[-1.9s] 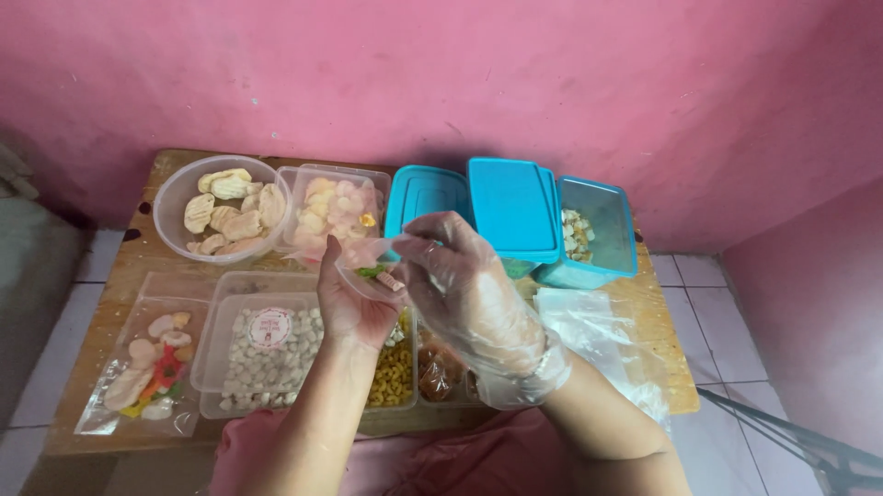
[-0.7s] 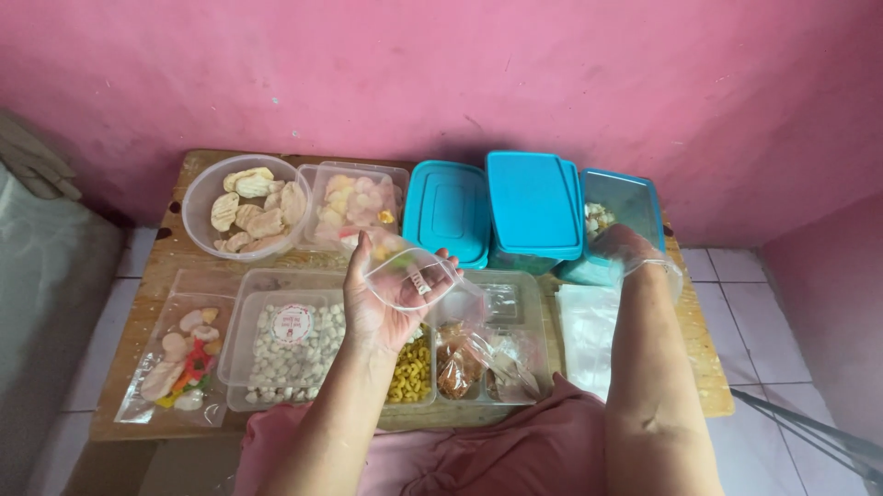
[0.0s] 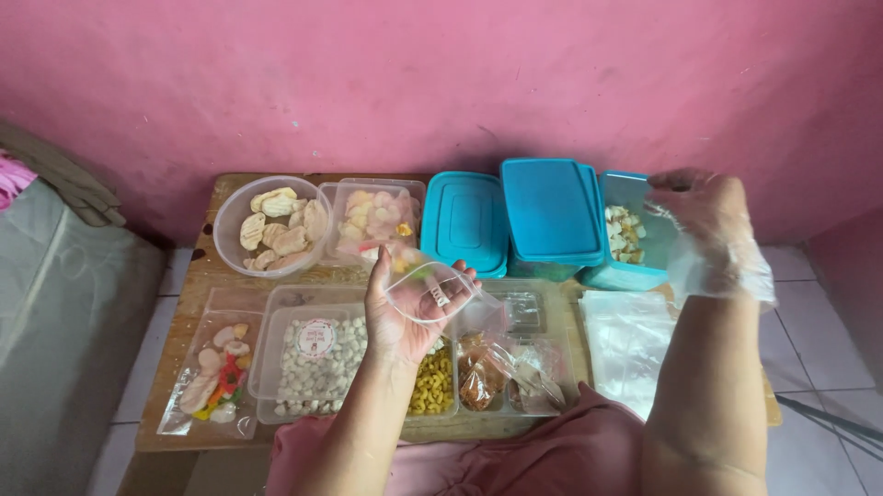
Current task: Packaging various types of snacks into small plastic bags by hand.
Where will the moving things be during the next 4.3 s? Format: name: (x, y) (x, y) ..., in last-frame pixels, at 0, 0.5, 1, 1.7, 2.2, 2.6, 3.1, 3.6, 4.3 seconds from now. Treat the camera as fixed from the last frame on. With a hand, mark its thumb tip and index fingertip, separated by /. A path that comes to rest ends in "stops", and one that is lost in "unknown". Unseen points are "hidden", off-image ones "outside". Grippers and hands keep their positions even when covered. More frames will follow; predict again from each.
left hand: (382, 253)/(443, 255) (383, 250)/(440, 257) (380, 248)/(417, 258) (370, 247)/(446, 253) (371, 245)/(445, 254) (378, 244)/(446, 253) (387, 241)/(458, 251) (391, 245)/(460, 252) (384, 244)/(449, 255)
right hand: (654, 203)/(657, 183) (459, 337)/(449, 319) (496, 287)/(485, 279) (608, 249)/(627, 256) (610, 249)/(625, 249) (614, 254)/(625, 251) (618, 248)/(627, 243) (610, 247)/(623, 241) (641, 218)/(640, 222)

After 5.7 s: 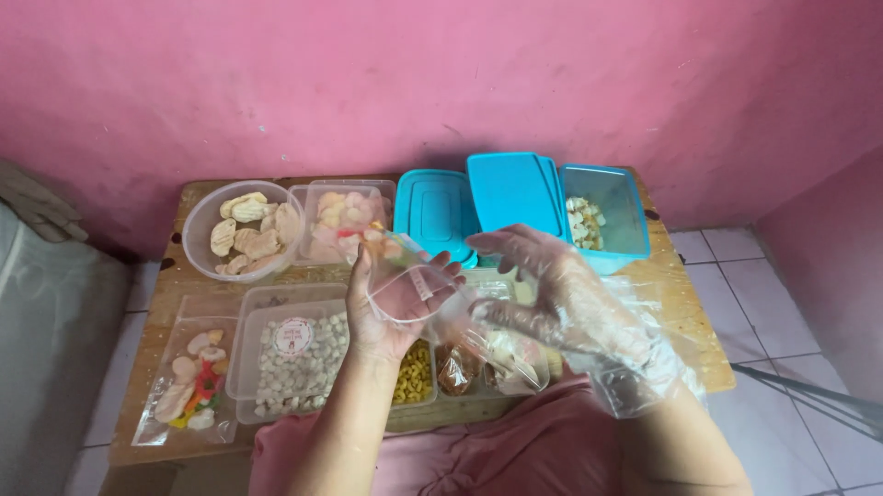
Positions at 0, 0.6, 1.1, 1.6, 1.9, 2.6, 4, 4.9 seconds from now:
clear zip bag with colorful snacks: (406, 280) (401, 283) (402, 269) (474, 261) (473, 265) (466, 263) (389, 296) (376, 237)
left hand: (357, 244)/(419, 250) (354, 248)/(390, 257) (302, 256)/(376, 249) (437, 307)/(409, 234) (440, 305)/(438, 287) (419, 284)/(422, 261) (399, 340)/(349, 253) (351, 299)/(344, 271)
right hand: (471, 310)/(470, 247) (444, 325)/(430, 243) (460, 251)/(438, 243) (537, 224)/(528, 220) (551, 221)/(536, 219) (526, 238)/(523, 248) (467, 231)/(450, 240) (439, 224)/(445, 221)

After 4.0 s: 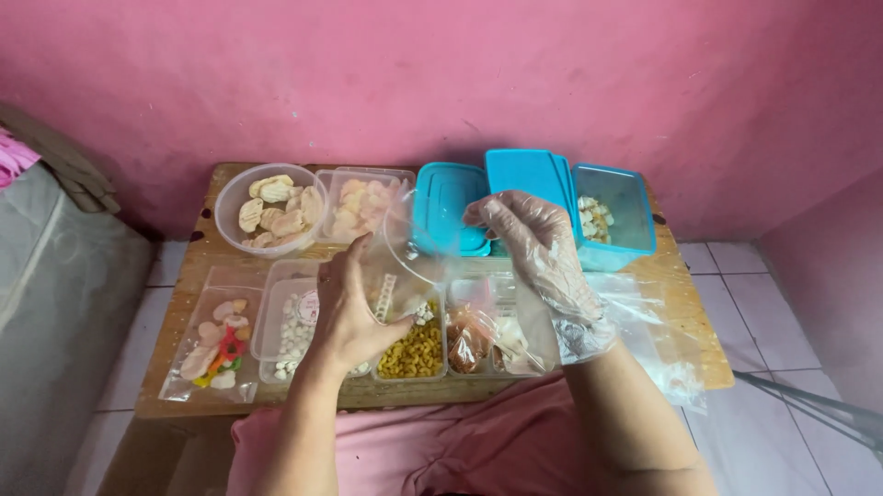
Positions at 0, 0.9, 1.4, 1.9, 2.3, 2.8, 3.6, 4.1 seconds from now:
clear zip bag with colorful snacks: (407, 269) (394, 217) (393, 229) (408, 251) (332, 201) (285, 180) (296, 180) (304, 180)
left hand: (411, 316)/(369, 230) (367, 276)/(361, 251) (370, 267)/(365, 254) (380, 277)/(375, 261) (300, 248)/(294, 235) (246, 245)/(248, 233) (257, 240)/(260, 229) (263, 237)/(266, 224)
right hand: (486, 205)/(469, 215) (456, 207)/(461, 205) (458, 212)/(470, 191) (459, 216)/(475, 210) (456, 196)/(454, 201) (312, 201)/(314, 196) (275, 183)/(277, 168) (273, 182)/(275, 159)

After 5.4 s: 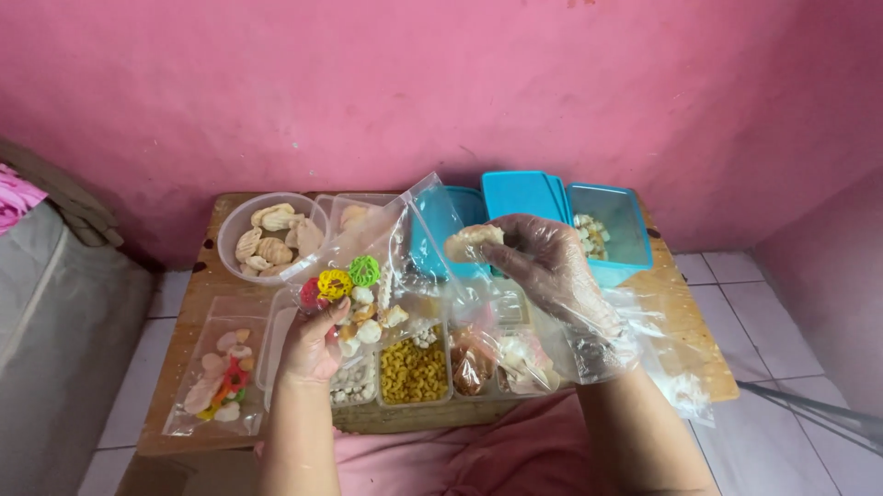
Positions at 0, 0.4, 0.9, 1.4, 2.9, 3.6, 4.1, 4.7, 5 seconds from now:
clear zip bag with colorful snacks: (386, 269) (411, 274) (402, 262) (407, 267) (413, 275) (422, 282) (422, 285) (418, 283) (415, 280)
large ridged oval cracker: (473, 242) (477, 241) (493, 237) (478, 249) (473, 264) (464, 254) (452, 261) (426, 267) (416, 262)
left hand: (347, 308)/(340, 286) (366, 310)/(359, 288) (361, 301)/(357, 279) (369, 299)/(364, 280) (382, 296)/(380, 282) (406, 309)/(402, 287) (409, 309)/(407, 294) (410, 305)/(410, 296) (408, 300)/(406, 292)
right hand: (482, 251)/(483, 239) (493, 228)/(491, 220) (513, 230)/(509, 222) (483, 245)/(480, 239) (492, 253)/(481, 240) (479, 271)/(478, 237) (479, 273)/(472, 252) (464, 285)/(451, 253) (458, 282)/(449, 248)

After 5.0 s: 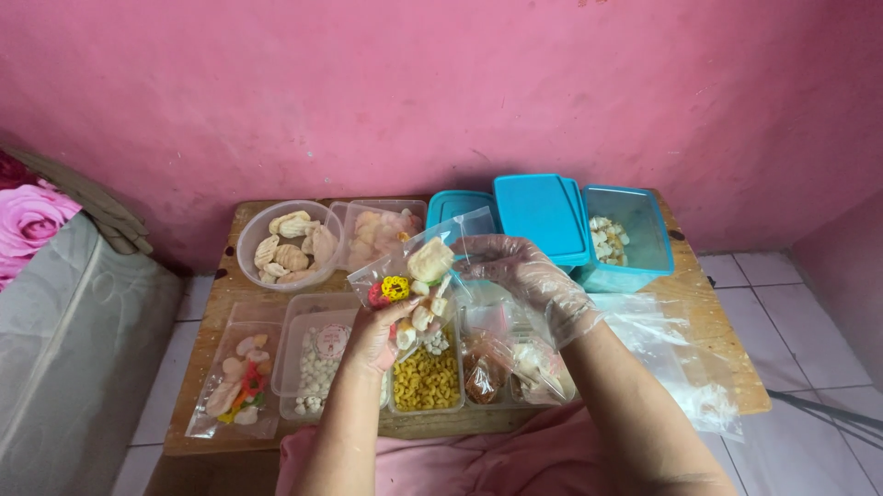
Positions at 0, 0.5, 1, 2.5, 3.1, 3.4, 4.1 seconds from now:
clear zip bag with colorful snacks: (428, 278) (422, 278) (418, 276) (368, 242) (373, 247) (391, 253) (391, 248)
large ridged oval cracker: (429, 260) (419, 263) (408, 264) (350, 246) (355, 251) (373, 255) (367, 250)
small packet of white snack balls: (434, 340) (434, 340) (434, 340) hidden (502, 286) (594, 179) hidden
left hand: (421, 299)/(420, 290) (421, 301)/(409, 283) (408, 295)/(404, 279) (342, 284)/(343, 272) (349, 287)/(348, 276) (362, 294)/(364, 282) (359, 287)/(361, 274)
right hand: (470, 280)/(461, 247) (472, 277)/(456, 250) (460, 274)/(445, 242) (411, 302)/(413, 301) (503, 279)/(491, 278) (597, 180)/(599, 171) (524, 246)/(527, 244)

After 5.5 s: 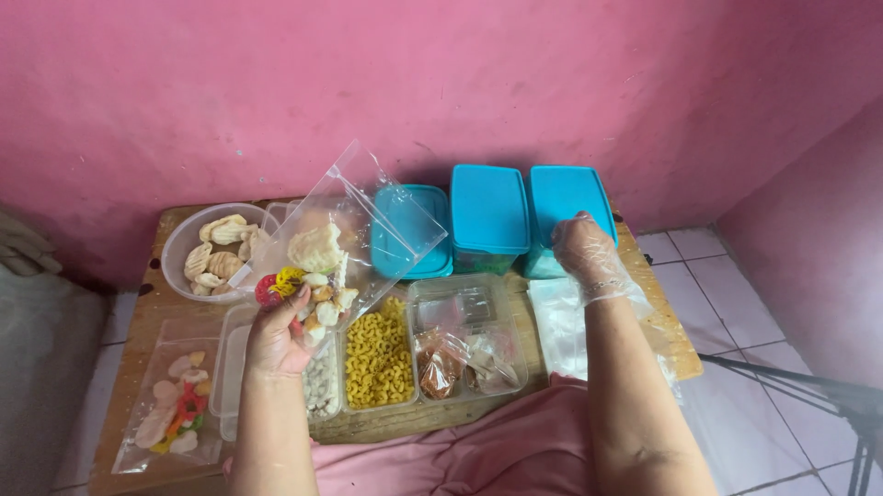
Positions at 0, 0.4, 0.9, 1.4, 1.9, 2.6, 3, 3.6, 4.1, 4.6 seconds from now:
clear zip bag with colorful snacks: (342, 245) (343, 246) (346, 247) (359, 243) (376, 264) (369, 272) (370, 278) (393, 293) stops
large ridged oval cracker: (316, 249) (320, 250) (321, 249) (335, 252) (368, 267) (363, 270) (371, 273) (388, 288) stops
small packet of white snack balls: hidden hidden hidden hidden (488, 220) (453, 240) (440, 271) (437, 307) (423, 303) (403, 326)
left hand: (310, 293)/(307, 275) (311, 293)/(311, 275) (316, 290)/(315, 274) (331, 292)/(331, 275) (352, 303)/(351, 288) (352, 306)/(342, 296) (352, 311)/(345, 298) (365, 322)/(363, 307) stops
right hand: (561, 235)/(560, 242) (579, 218)/(622, 221) (621, 227)/(620, 229) (627, 195)/(624, 206) (488, 214)/(508, 212) (460, 229)/(475, 222) (462, 254)/(446, 231) (455, 302)/(440, 290) (445, 298)/(430, 277) (435, 297)/(420, 283)

